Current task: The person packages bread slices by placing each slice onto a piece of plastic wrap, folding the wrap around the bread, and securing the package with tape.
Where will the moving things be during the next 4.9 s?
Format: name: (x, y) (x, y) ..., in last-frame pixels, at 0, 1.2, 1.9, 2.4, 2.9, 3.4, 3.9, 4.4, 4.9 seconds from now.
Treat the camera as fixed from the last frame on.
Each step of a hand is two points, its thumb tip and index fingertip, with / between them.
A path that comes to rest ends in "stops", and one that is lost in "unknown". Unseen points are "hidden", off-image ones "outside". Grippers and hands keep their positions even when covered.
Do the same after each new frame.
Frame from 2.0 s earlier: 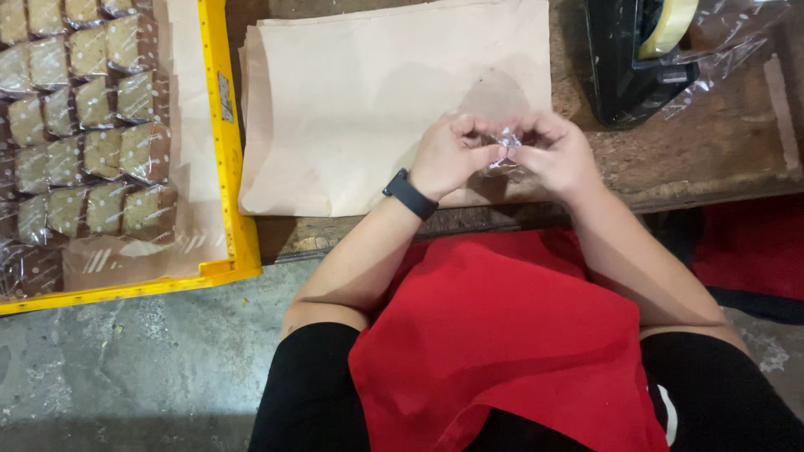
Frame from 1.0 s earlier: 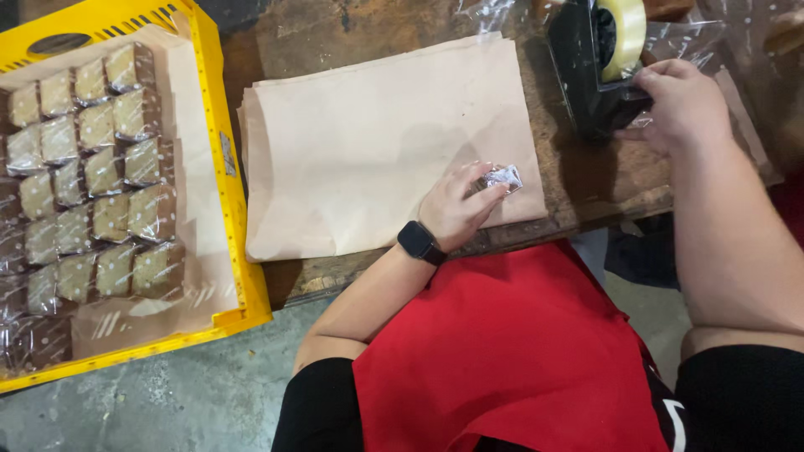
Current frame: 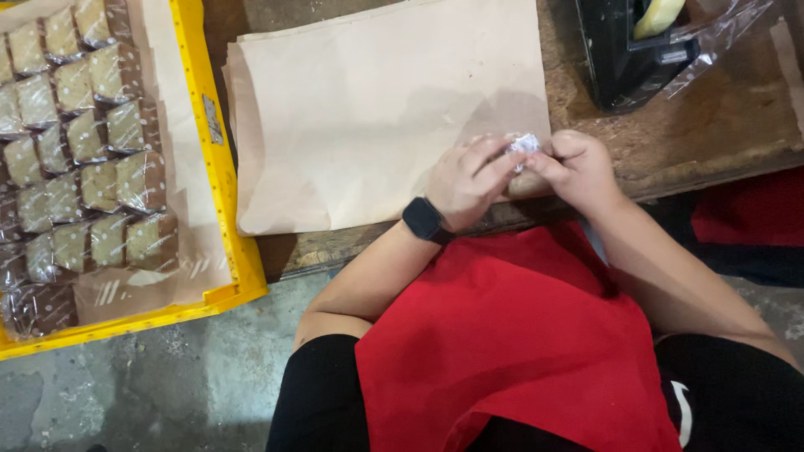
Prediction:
wrapped bread slice: (523, 157) (492, 132) (499, 135) (493, 143) (504, 138) (506, 137) (512, 139) (523, 138) (348, 168)
left hand: (509, 173)/(522, 151) (492, 168)/(465, 102) (495, 160)/(492, 134) (489, 136)/(494, 126) (497, 164)/(505, 139) (499, 165)/(505, 145) (503, 168)/(518, 150) (516, 162)/(526, 130) (249, 109)/(224, 98)
right hand: (526, 158)/(550, 168) (514, 151)/(526, 128) (507, 157)/(507, 128) (505, 136)/(504, 123) (647, 74)/(637, 62) (700, 53)/(702, 45) (532, 140)/(535, 155) (525, 156)/(545, 152) (532, 150)/(543, 147)

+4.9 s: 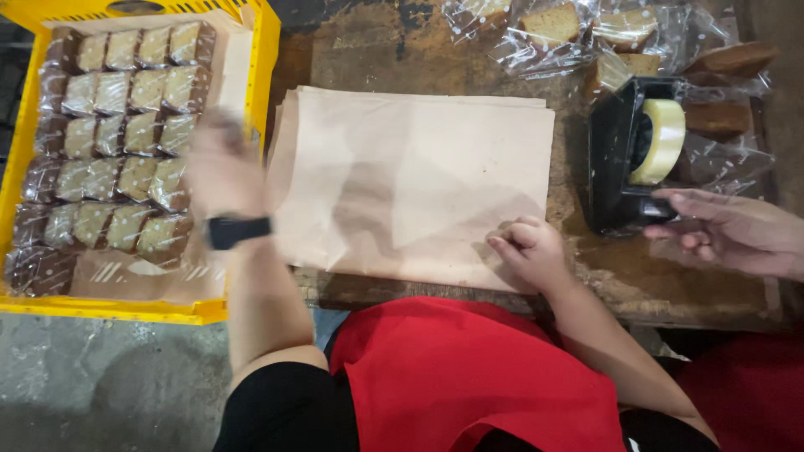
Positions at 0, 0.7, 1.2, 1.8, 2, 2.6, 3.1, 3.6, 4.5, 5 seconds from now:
wrapped bread slice: (325, 210) (114, 183) stops
bread slice: (550, 25) (550, 25) (518, 83) (452, 191) (455, 195) (458, 208) (461, 200) (461, 208) (473, 217) (471, 237)
clear dotted plastic wrap: (540, 45) (540, 45) (514, 109) (457, 219) (460, 220) (460, 220) (461, 184) (464, 190) (474, 205) (478, 210)
left hand: (257, 140)/(239, 126) (529, 69)/(550, 46) (477, 164)/(482, 156) (433, 295)/(447, 283) (432, 292)/(447, 280) (444, 255)/(442, 255) (441, 165)/(439, 165) (434, 172)/(431, 155) (485, 243)/(477, 195) (469, 252)/(482, 215)
right hand: (491, 242)/(500, 242) (496, 238)/(503, 238) (501, 226)/(511, 231) (468, 224)/(483, 167) (462, 223)/(482, 152) (496, 224)/(490, 185) (483, 182)/(482, 180) (486, 183)/(491, 195) (472, 174)/(470, 160) (479, 173)/(479, 164)

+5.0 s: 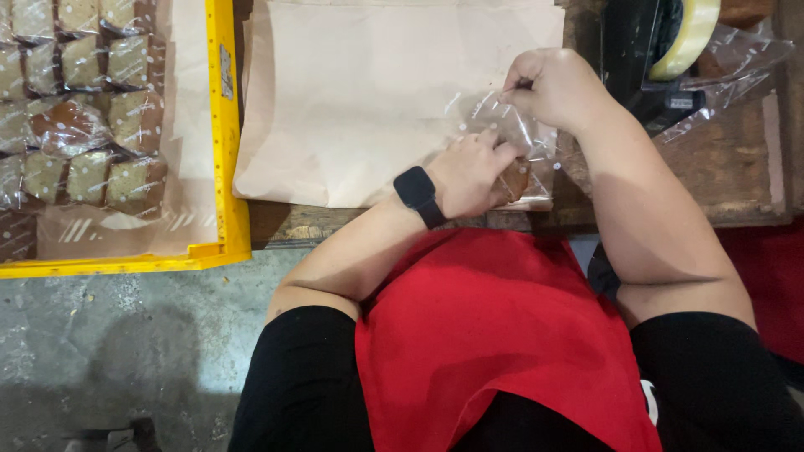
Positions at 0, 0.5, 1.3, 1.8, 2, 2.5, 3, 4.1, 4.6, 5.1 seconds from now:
bread slice: (505, 176) (500, 176) (498, 152) (493, 150) (496, 151) (498, 156) (493, 153) (517, 149) (507, 153) (512, 149)
left hand: (504, 193)/(519, 149) (500, 172)/(514, 141) (469, 194)/(485, 180) (475, 196)/(485, 179) (475, 197)/(488, 180) (475, 200)/(491, 187) (479, 196)/(482, 181) (513, 155)/(508, 146) (508, 145)/(510, 135) (513, 146)/(514, 131)
right hand: (509, 99)/(509, 87) (513, 109)/(515, 99) (527, 176)/(526, 162) (717, 91)/(714, 88) (728, 100)/(723, 94) (521, 159)/(523, 165) (519, 178)/(546, 182) (522, 159)/(528, 147) (522, 142)/(525, 137) (529, 148)/(527, 149)

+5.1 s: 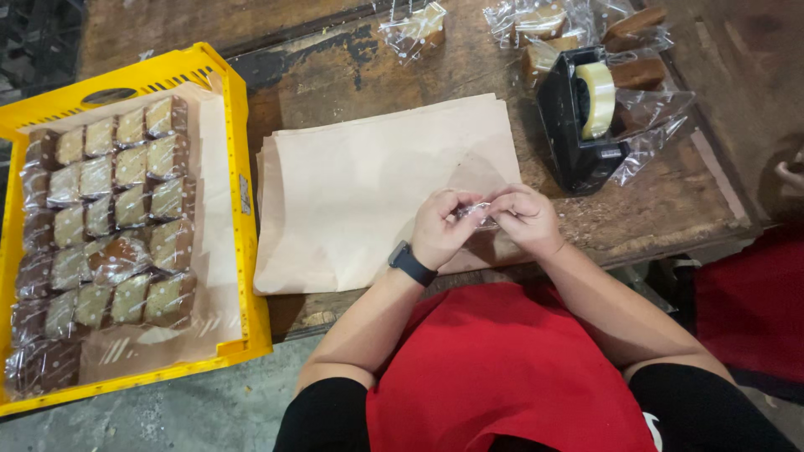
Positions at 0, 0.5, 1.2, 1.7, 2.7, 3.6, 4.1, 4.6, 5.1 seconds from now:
bread slice: (480, 215) (484, 219) (486, 216) (486, 214) (494, 222) (477, 215) (482, 206) (487, 208) (484, 215)
left hand: (477, 212)/(475, 200) (475, 213)/(476, 207) (479, 233)/(485, 219) (484, 231)/(487, 223) (482, 237)/(487, 210) (472, 233)/(458, 177) (473, 227)/(444, 182) (481, 228)/(481, 211) (484, 223)/(478, 200)
right hand: (494, 213)/(493, 213) (494, 216)/(493, 199) (532, 226)/(516, 216) (622, 138)/(621, 139) (496, 233)/(519, 232) (499, 232)/(492, 198) (493, 225)/(509, 203) (502, 221)/(502, 203) (502, 217)/(505, 196)

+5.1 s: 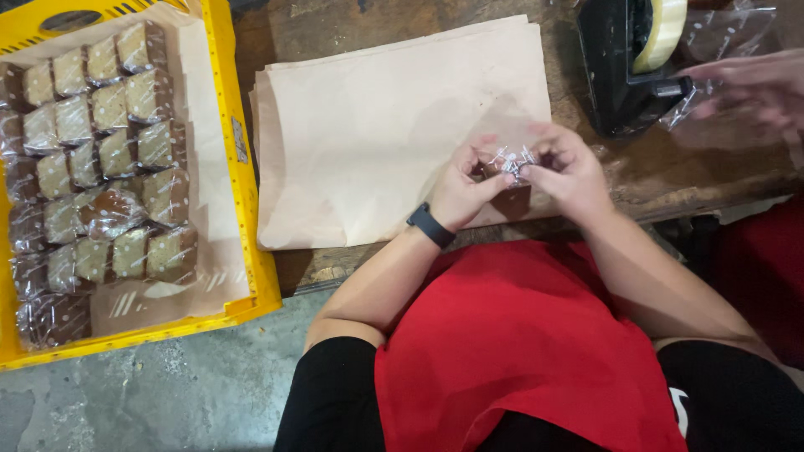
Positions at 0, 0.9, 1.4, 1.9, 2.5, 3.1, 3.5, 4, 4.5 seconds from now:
bread slice: (510, 168) (586, 160) (587, 159) (542, 151) (535, 169) (412, 127) (165, 139) stops
clear dotted plastic wrap: (510, 163) (588, 158) (591, 155) (546, 147) (536, 162) (415, 120) (165, 139) stops
bread slice: outside outside outside outside outside outside outside outside (470, 19)
clear dotted plastic wrap: outside outside outside hidden hidden hidden hidden outside (467, 26)
left hand: (506, 177)/(499, 151) (525, 196)/(538, 168) (521, 186)/(531, 170) (517, 178)/(521, 166) (513, 191)/(520, 173) (422, 138)/(412, 115) (354, 84)/(328, 46) outside (474, 109)/(482, 83)
right hand: (525, 170)/(530, 147) (555, 166)/(549, 161) (682, 88)/(700, 78) (665, 120)/(666, 123) (532, 180)/(552, 183) (527, 191)/(546, 197) (531, 186)/(538, 189) (526, 183)/(533, 184) (521, 178)/(530, 181)

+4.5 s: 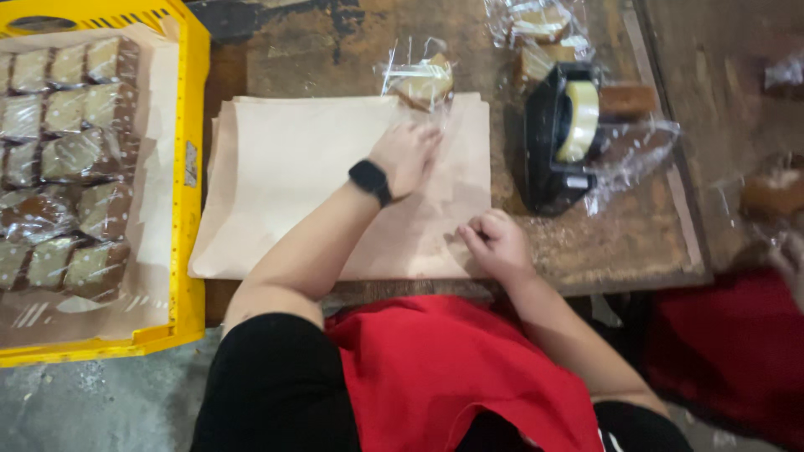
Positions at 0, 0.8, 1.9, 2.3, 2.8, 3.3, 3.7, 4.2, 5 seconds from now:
bread slice: (425, 82) (467, 204) (412, 212) (406, 224) (414, 221) (415, 221) (414, 220) (424, 222) (425, 244)
clear dotted plastic wrap: (418, 88) (468, 195) (416, 228) (419, 239) (418, 199) (424, 197) (420, 201) (429, 197) (434, 204)
left hand: (427, 160)/(437, 138) (430, 260)/(431, 216) (417, 307)/(423, 303) (410, 302)/(419, 299) (396, 201)/(395, 204) (389, 180)/(385, 189) (387, 180)/(383, 187) (438, 232)/(438, 204) (436, 259)/(441, 231)
right hand: (463, 229)/(471, 233) (465, 234)/(475, 187) (424, 241)/(418, 183) (425, 264)/(416, 200) (449, 214)/(449, 212) (467, 178)/(465, 188) (450, 186)/(457, 195) (458, 192)/(469, 195) (444, 168)/(448, 164)

